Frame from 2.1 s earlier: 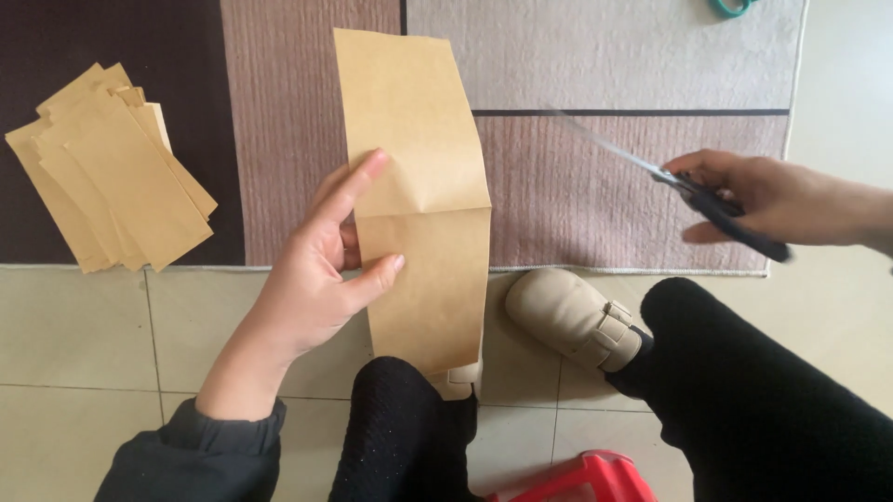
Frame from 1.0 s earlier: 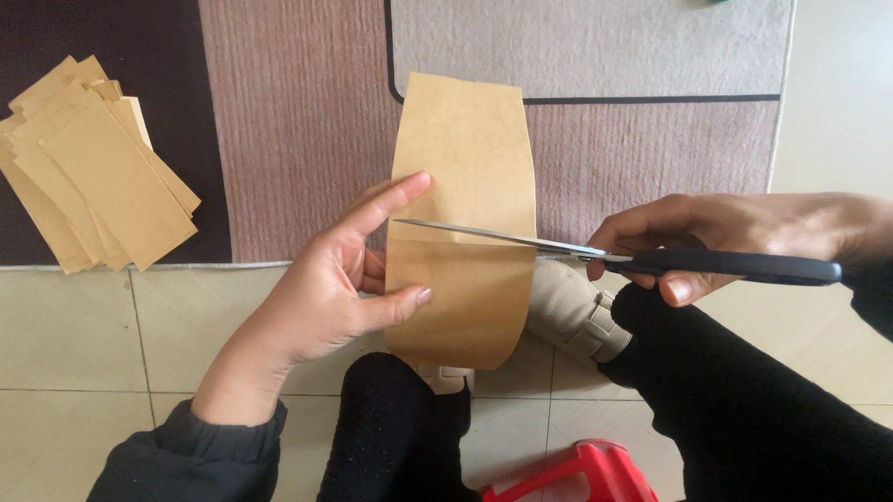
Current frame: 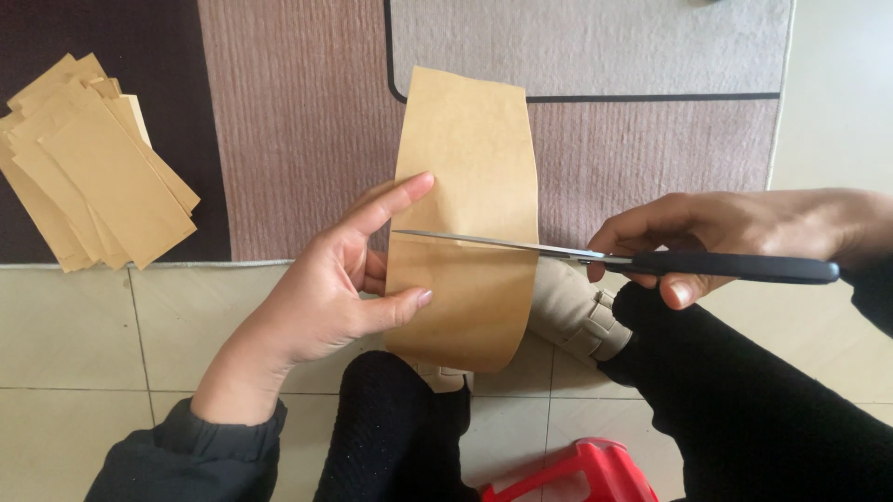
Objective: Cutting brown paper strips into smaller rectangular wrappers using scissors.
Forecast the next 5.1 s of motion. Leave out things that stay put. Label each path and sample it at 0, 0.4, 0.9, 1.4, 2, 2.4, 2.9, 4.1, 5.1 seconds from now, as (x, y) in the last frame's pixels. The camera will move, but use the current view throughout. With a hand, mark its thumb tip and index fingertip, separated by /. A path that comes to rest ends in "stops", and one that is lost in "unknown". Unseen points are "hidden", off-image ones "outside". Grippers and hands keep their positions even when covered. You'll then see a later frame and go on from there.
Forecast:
black-handled scissors: (618, 261) (614, 260) (610, 260) (604, 259) (596, 265) (624, 170) (626, 158) stops
short brown paper strip: (465, 230) (462, 228) (464, 227) (462, 224) (460, 218) (425, 195) (467, 157) (231, 114) hidden
left hand: (430, 302)/(433, 182) (429, 302)/(432, 181) (429, 303)/(434, 181) (430, 303)/(434, 179) (432, 301)/(438, 179) (399, 236)/(387, 167) (436, 194)/(420, 150) (223, 196)/(230, 188) outside
right hand: (665, 302)/(593, 288) (663, 298)/(588, 276) (656, 301)/(596, 276) (646, 296)/(594, 277) (634, 306)/(583, 281) (648, 196)/(630, 151) (514, 236)/(517, 238) (497, 137)/(494, 122) (528, 132)/(557, 23)

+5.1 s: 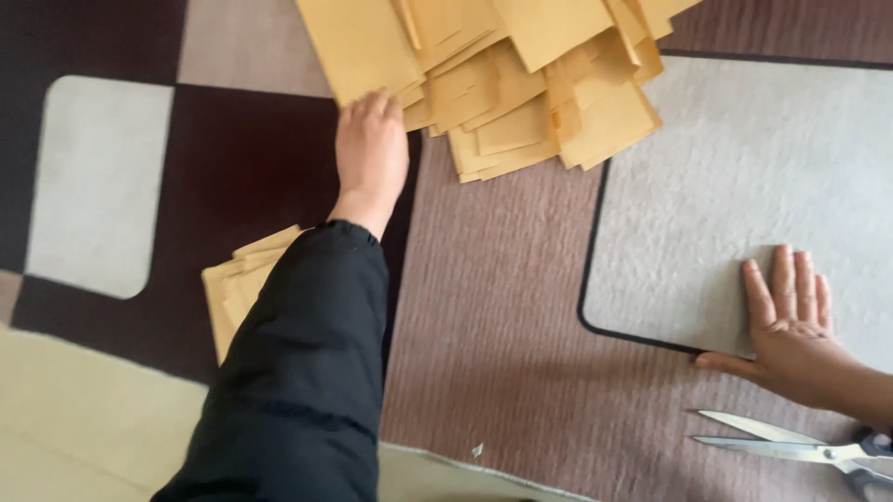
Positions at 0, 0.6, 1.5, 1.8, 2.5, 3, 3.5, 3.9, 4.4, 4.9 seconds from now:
long brown paper strip: (357, 42) (357, 45) (364, 65) (366, 65) (612, 457) (678, 483) (728, 452) outside outside (613, 465)
left hand: (388, 120)/(394, 98) (385, 114)/(398, 73) (392, 166)/(396, 177) (440, 165)/(408, 188) outside (541, 358)/(541, 343) (653, 456)/(669, 448) outside (491, 414)/(472, 394) (489, 365)/(479, 363)
right hand: (698, 363)/(753, 262) (702, 371)/(756, 266) (697, 363)/(751, 260) (695, 357)/(740, 257) outside (714, 495)/(721, 415) outside/(678, 469) outside outside outside

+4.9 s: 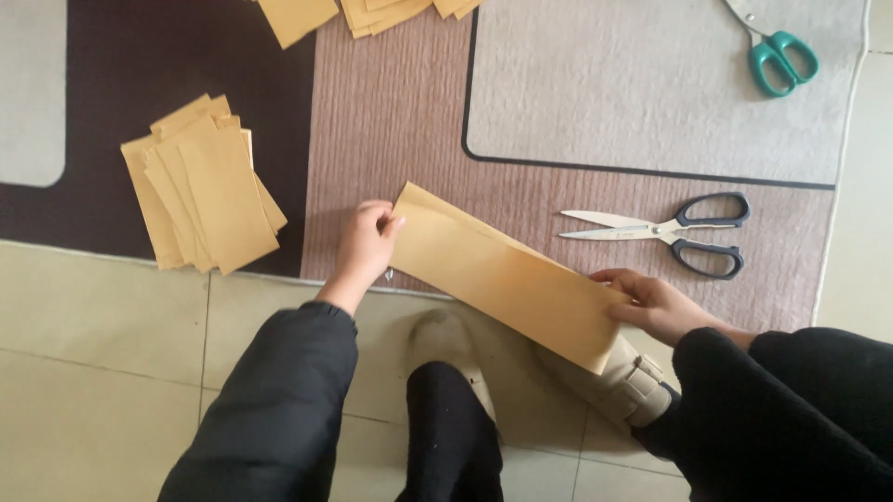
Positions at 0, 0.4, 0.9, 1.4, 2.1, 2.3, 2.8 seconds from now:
long brown paper strip: (505, 279) (515, 276) (549, 244) (549, 269) (572, 308) (566, 311) (469, 264)
left hand: (401, 217)/(393, 218) (418, 225)/(401, 207) (426, 241)/(428, 228) (500, 270)/(509, 253) (536, 294)/(543, 294) (519, 274)/(532, 263) (307, 211)/(312, 208)
right hand: (608, 311)/(607, 309) (623, 304)/(623, 299) (675, 246)/(675, 218) (570, 251)/(551, 203) (551, 267)/(558, 272) (549, 269)/(559, 276) (605, 269)/(631, 269)

